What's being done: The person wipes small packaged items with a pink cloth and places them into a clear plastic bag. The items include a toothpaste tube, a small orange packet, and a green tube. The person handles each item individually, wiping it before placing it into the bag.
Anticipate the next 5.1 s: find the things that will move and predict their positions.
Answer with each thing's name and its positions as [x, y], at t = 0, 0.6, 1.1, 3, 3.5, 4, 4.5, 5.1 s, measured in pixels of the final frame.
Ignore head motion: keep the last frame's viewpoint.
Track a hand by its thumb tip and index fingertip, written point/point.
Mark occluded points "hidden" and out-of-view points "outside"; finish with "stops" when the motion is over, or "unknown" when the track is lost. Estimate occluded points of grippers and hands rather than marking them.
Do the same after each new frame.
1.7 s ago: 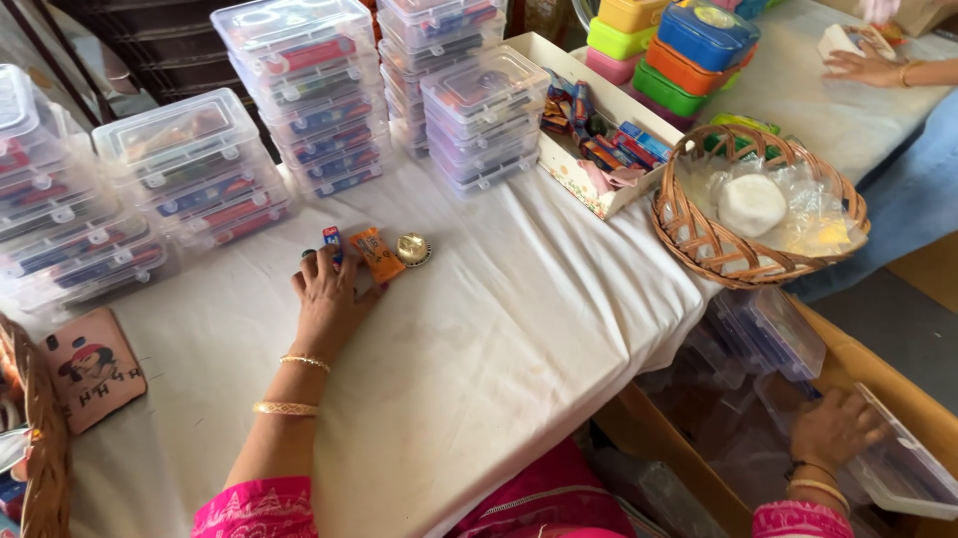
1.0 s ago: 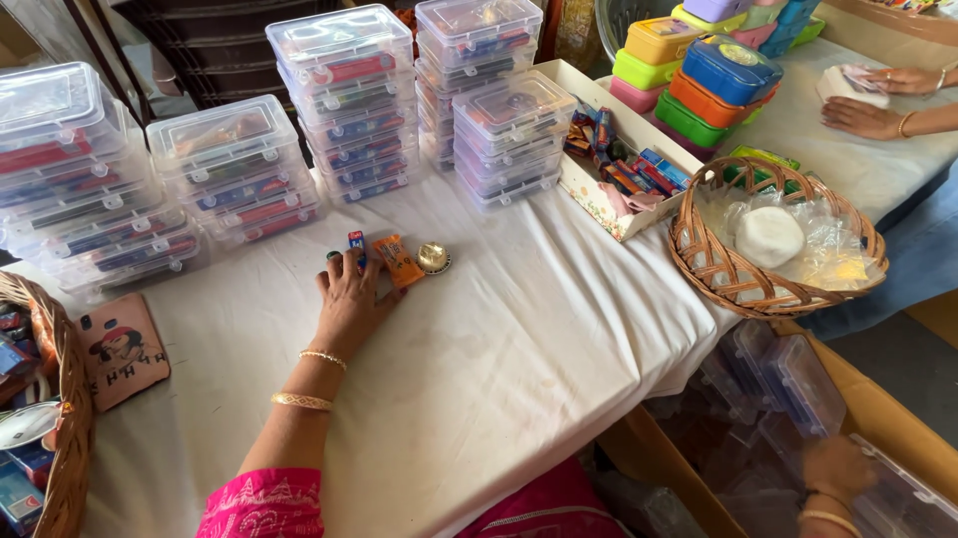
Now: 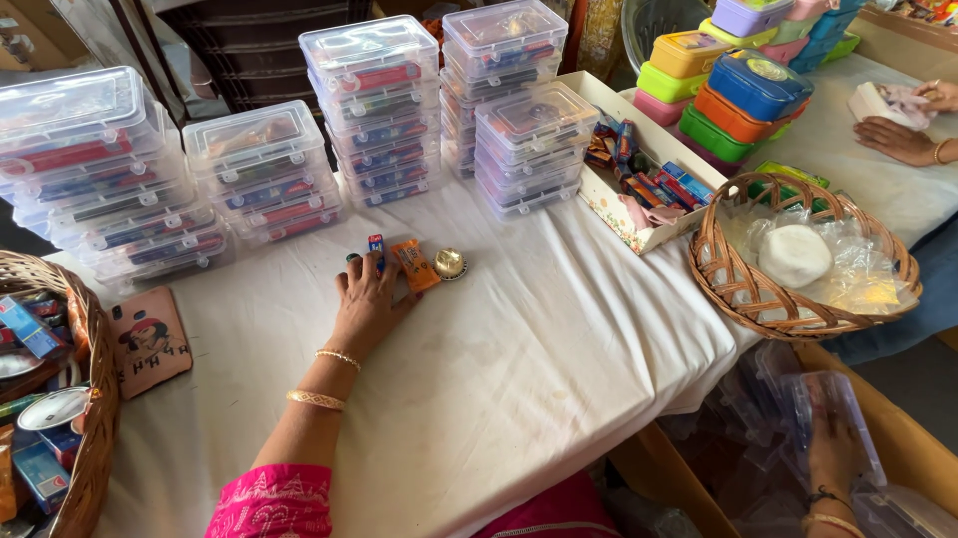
clear plastic bag: hidden hidden hidden hidden hidden [778, 352] [565, 295] [438, 273]
translucent purple plastic box: [831, 424] [858, 405] [863, 407] hidden hidden hidden hidden hidden
left hand: [416, 299]/[395, 258] [418, 297]/[394, 255] [417, 299]/[394, 257] [420, 300]/[395, 268] [420, 301]/[394, 264] [419, 297]/[393, 258] [421, 297]/[395, 258] [399, 258]/[399, 245]
right hand: [817, 406]/[831, 406] [795, 401]/[805, 386] [821, 394]/[820, 393] unknown

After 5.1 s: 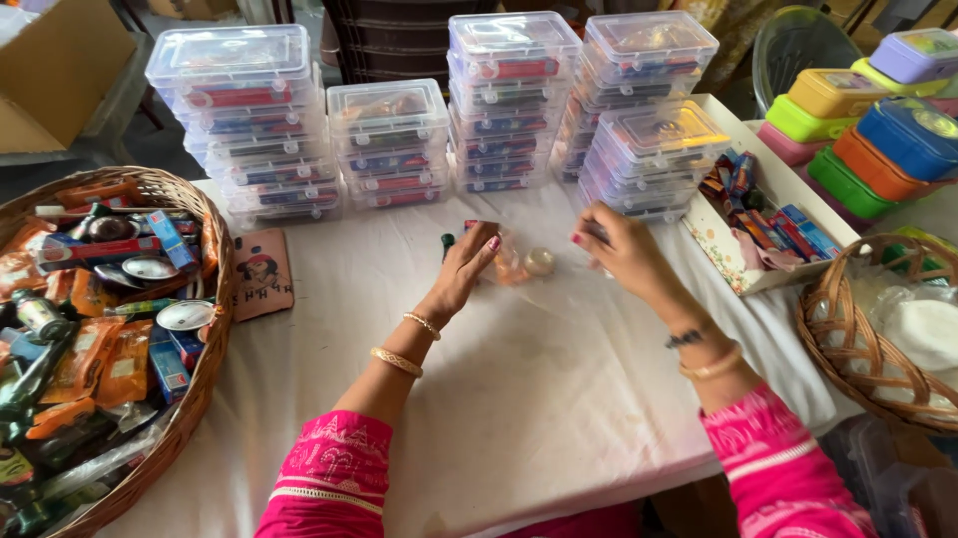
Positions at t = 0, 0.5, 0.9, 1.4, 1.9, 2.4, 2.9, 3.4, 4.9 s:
clear plastic bag: [531, 269] [528, 287] [530, 269] [526, 268] [468, 228] [479, 238] [483, 252] [469, 266] [448, 270]
small dark green bottle: [448, 245] [448, 245] [448, 245] [448, 245] [448, 245] [503, 243] [540, 241] [546, 256] [530, 296]
red and blue toothpaste box: [482, 235] [482, 235] [482, 235] [482, 235] [482, 235] [532, 241] [594, 249] [617, 234] [617, 234]
pink cloth: [763, 254] [763, 254] [763, 254] [763, 254] [763, 254] [763, 254] [763, 254] [763, 254] [524, 271]
small golden metal dish: [539, 262] [539, 262] [539, 262] [539, 262] [539, 262] [539, 262] [637, 242] stops
left hand: [498, 246]/[498, 234] [526, 274]/[518, 265] [507, 250]/[498, 255] [513, 258]/[511, 254] [412, 196]/[420, 214] [420, 211]/[432, 225] [434, 227]/[446, 235] [429, 240]/[426, 244] [509, 292]/[507, 262]
right hand: [576, 237]/[584, 232] [543, 240]/[543, 227] [571, 213]/[566, 231] [548, 227]/[546, 235] [533, 245]/[529, 239] [473, 308]/[466, 259] [543, 262]/[556, 261] [630, 207]/[640, 215] [520, 278]/[520, 270]

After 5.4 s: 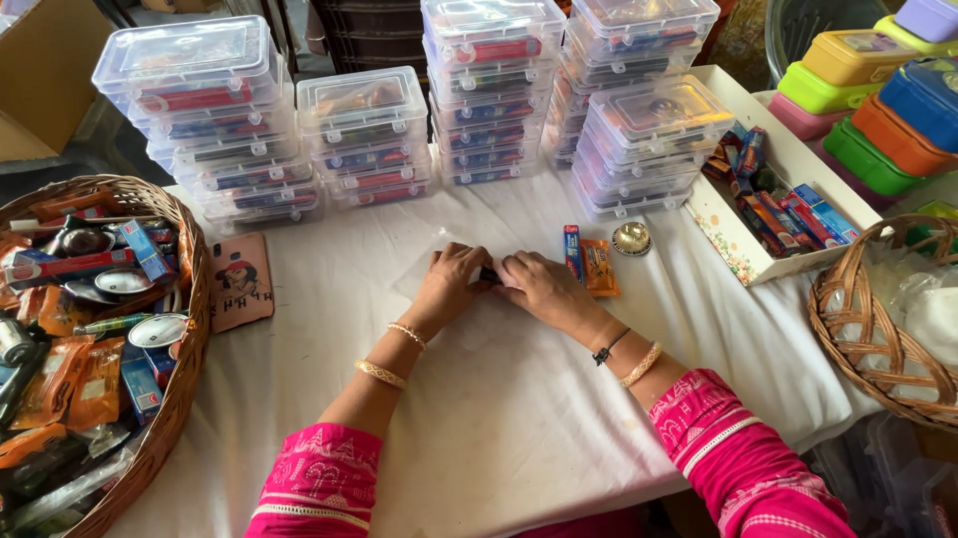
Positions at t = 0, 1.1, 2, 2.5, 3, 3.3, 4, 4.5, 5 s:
clear plastic bag: [427, 269] [427, 269] [457, 292] [459, 300] [467, 303] [480, 288] [478, 285] stops
small dark green bottle: [491, 276] [513, 287] [546, 270] [549, 248] [549, 234] [555, 224] [539, 234] [508, 282] [479, 299]
pink cloth: [506, 275] [533, 283] [562, 276] [577, 262] [577, 260] [579, 255] [570, 261] [546, 287] [544, 306]
left hand: [491, 286]/[489, 265] [498, 260]/[498, 244] [460, 278]/[452, 248] [451, 263]/[439, 245] [463, 270]/[449, 263] [463, 262]/[451, 261] [462, 258]/[458, 257] [459, 255]/[454, 255] [456, 251]/[449, 249]
right hand: [503, 290]/[500, 262] [510, 269]/[518, 247] [542, 239]/[542, 222] [572, 217]/[571, 208] [583, 209]/[582, 205] [593, 204]/[591, 202] [578, 211]/[578, 207] [533, 243]/[540, 242] [510, 277]/[507, 271]

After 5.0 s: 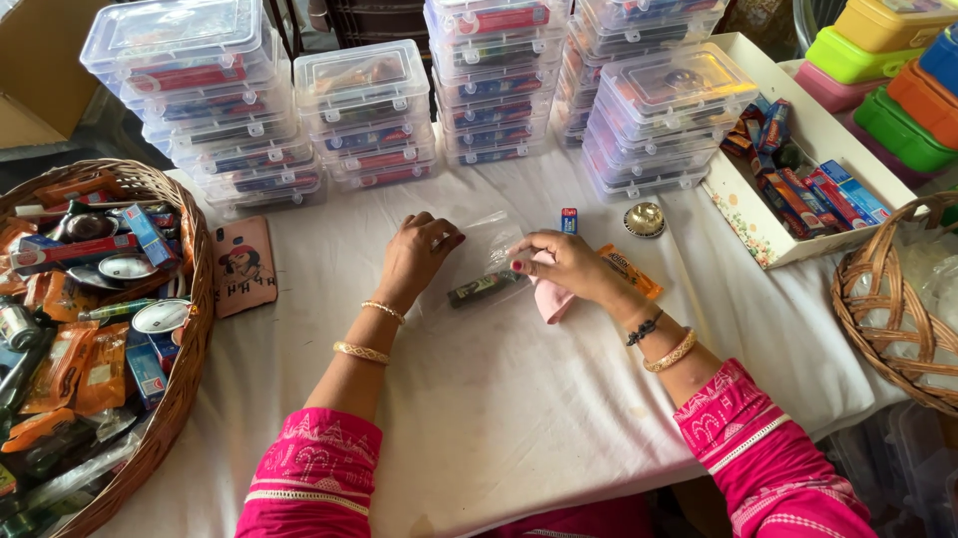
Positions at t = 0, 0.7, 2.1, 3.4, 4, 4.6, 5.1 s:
clear plastic bag: [479, 266] [457, 272] [473, 262] [458, 263] [446, 265] stops
small dark green bottle: [484, 287] [463, 290] [440, 297] [420, 299] stops
red and blue toothpaste box: [569, 224] [569, 224] [569, 224] [534, 254] [552, 243] [526, 262] [548, 256]
pink cloth: [551, 294] [545, 294] [526, 310] [576, 278] [567, 270] [559, 250] [584, 226]
left hand: [460, 237]/[453, 235] [425, 237]/[409, 237] [428, 223]/[423, 226] [416, 206]/[408, 204] [508, 244]/[498, 223] [530, 262]/[530, 274] [540, 258]/[544, 255]
right hand: [516, 265]/[512, 258] [512, 280]/[517, 258] [501, 305]/[479, 280] [546, 240]/[543, 228] [545, 235]/[557, 197] [535, 252]/[545, 236] [595, 194]/[567, 224]

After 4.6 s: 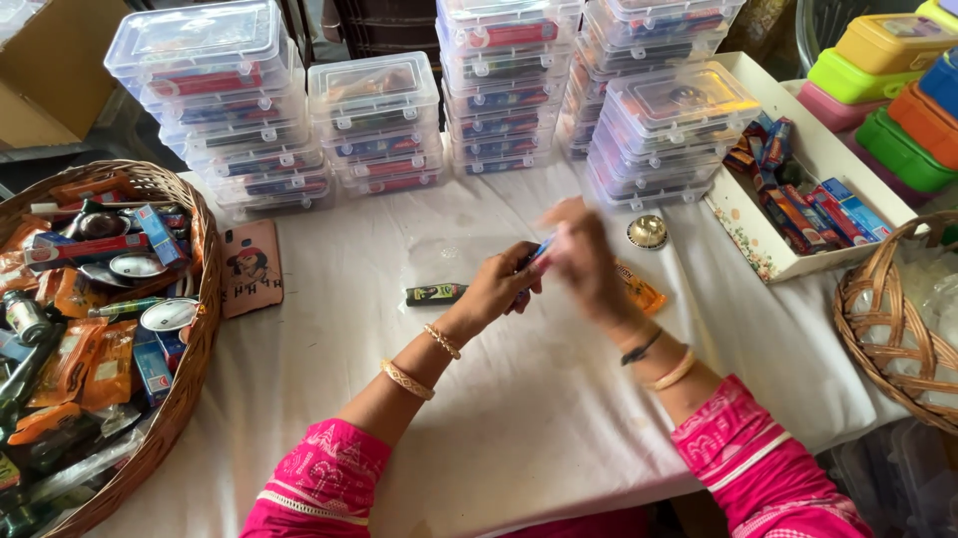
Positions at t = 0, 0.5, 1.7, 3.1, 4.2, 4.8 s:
red and blue toothpaste box: [536, 260] [556, 257] [544, 239] [468, 273] [538, 236] [551, 230]
pink cloth: [566, 254] [590, 232] [604, 256] [541, 297] [603, 262] [618, 258]
left hand: [536, 267]/[536, 279] [546, 262]/[550, 260] [478, 224]/[480, 219] [423, 211]/[432, 221] [437, 226]/[427, 219] [441, 233]/[433, 232]
right hand: [541, 255]/[552, 241] [601, 201]/[574, 230] [575, 228]/[578, 216] [515, 277]/[508, 261] [595, 238]/[576, 216] [608, 228]/[595, 204]

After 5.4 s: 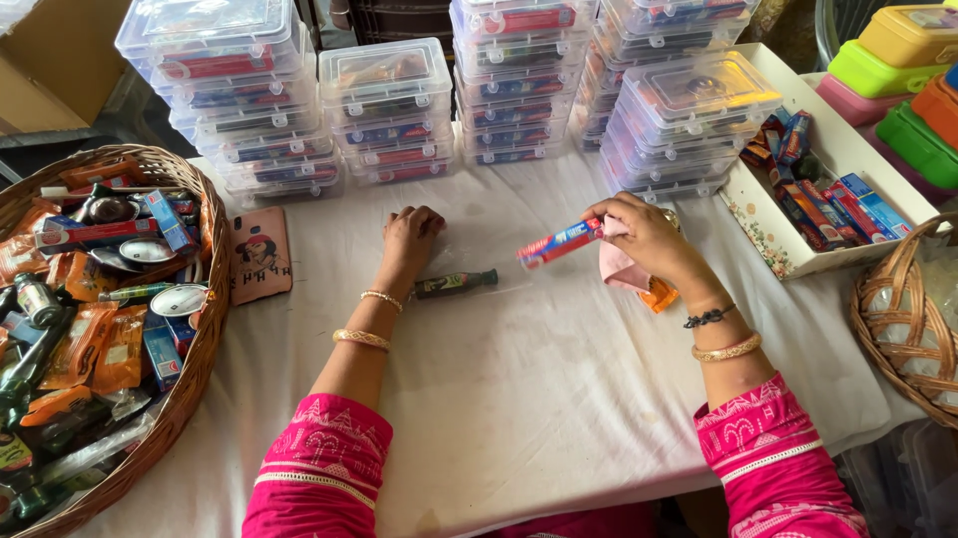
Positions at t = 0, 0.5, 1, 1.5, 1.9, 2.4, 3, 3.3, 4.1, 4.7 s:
red and blue toothpaste box: [561, 242] [507, 252] [465, 274] stops
small orange packet: [659, 294] [659, 294] [659, 294] [659, 294] [659, 294] [659, 294] [639, 284] [626, 297] [551, 262] [566, 260]
pink cloth: [620, 262] [567, 264] [537, 267] [525, 275] [527, 274] [523, 273] [620, 252] [620, 286] [568, 295] [588, 262]
left hand: [441, 221]/[438, 224] [442, 210]/[439, 214] [436, 202]/[449, 207] [448, 228]/[446, 208] [450, 227]/[446, 205] [446, 224]/[443, 207] [519, 264]/[491, 229] [532, 260]/[518, 230] [563, 278]/[547, 213] [557, 272]/[550, 218]
right hand: [603, 238]/[588, 221] [560, 251]/[545, 231] [528, 272]/[518, 228] [515, 288]/[499, 237] [508, 297]/[495, 240] [505, 291]/[494, 244] [603, 272]/[620, 241] [586, 257]/[587, 245] [547, 239]/[546, 241] [589, 212]/[581, 236]

